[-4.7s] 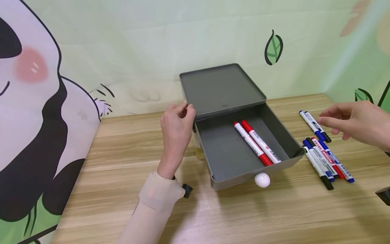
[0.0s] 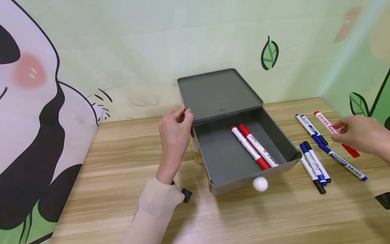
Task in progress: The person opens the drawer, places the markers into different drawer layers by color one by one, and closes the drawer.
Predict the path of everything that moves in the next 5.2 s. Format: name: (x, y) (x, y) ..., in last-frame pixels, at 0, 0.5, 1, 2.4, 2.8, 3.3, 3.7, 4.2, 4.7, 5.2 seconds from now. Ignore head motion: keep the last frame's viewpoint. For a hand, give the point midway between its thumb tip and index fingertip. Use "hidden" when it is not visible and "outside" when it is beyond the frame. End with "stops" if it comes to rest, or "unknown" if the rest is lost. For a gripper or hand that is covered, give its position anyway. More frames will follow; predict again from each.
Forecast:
red-capped white marker: hidden (333, 125) (327, 119) (269, 123) (255, 131) (245, 140) (237, 150) stops

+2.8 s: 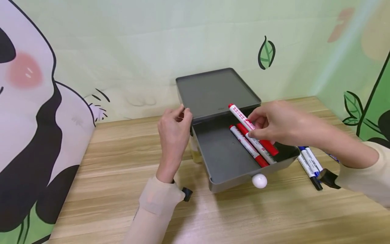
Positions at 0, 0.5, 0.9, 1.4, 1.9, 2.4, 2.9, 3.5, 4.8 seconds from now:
red-capped white marker: (254, 129) (244, 138) (236, 148) stops
right hand: (241, 131) (234, 137) (233, 136) (257, 123) (275, 129) (277, 146) (271, 169) (260, 182) (244, 173)

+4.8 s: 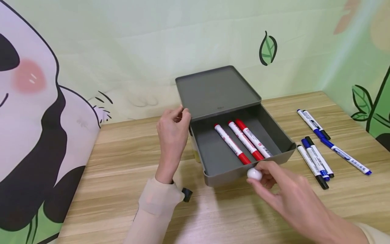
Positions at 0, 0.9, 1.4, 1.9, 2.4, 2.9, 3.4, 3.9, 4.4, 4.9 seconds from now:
gray drawer with white knob: (239, 146) (235, 136) (234, 132) (231, 129) (229, 125) (226, 121) stops
right hand: (243, 173) (237, 152) (234, 145) (230, 138) (226, 131) (222, 125) (222, 124) (223, 125) (224, 133) (220, 138)

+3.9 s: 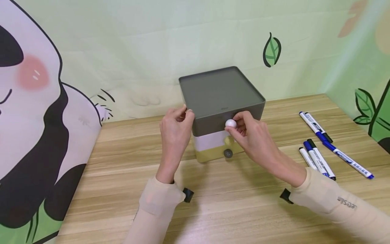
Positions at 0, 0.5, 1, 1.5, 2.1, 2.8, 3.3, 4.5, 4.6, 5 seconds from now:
white drawer with yellow knob: (222, 139) (222, 139) (222, 139) (226, 138) (228, 142) (233, 149) (234, 152) (239, 160) (239, 161) (240, 164)
right hand: (226, 126) (227, 134) (222, 139) (222, 139) (225, 145) (230, 160) (233, 166) (241, 185) (242, 186) (244, 194)

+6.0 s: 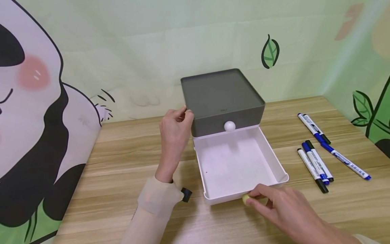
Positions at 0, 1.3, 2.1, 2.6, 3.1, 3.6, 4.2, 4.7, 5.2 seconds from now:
black-capped white marker: (313, 170) (313, 170) (313, 170) (313, 170) (310, 170) (309, 170) (313, 165) (315, 155) (311, 137)
right hand: (240, 195) (285, 146) (295, 152) (295, 156) (294, 160) (292, 161) (295, 154) (297, 143) (293, 127)

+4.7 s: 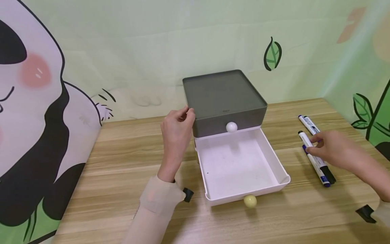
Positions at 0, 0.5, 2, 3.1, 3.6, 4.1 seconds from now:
black-capped white marker: (317, 157) (313, 139) (274, 145) (248, 167) stops
right hand: (298, 145) (294, 129) (256, 135) (258, 137) (276, 132) (294, 126)

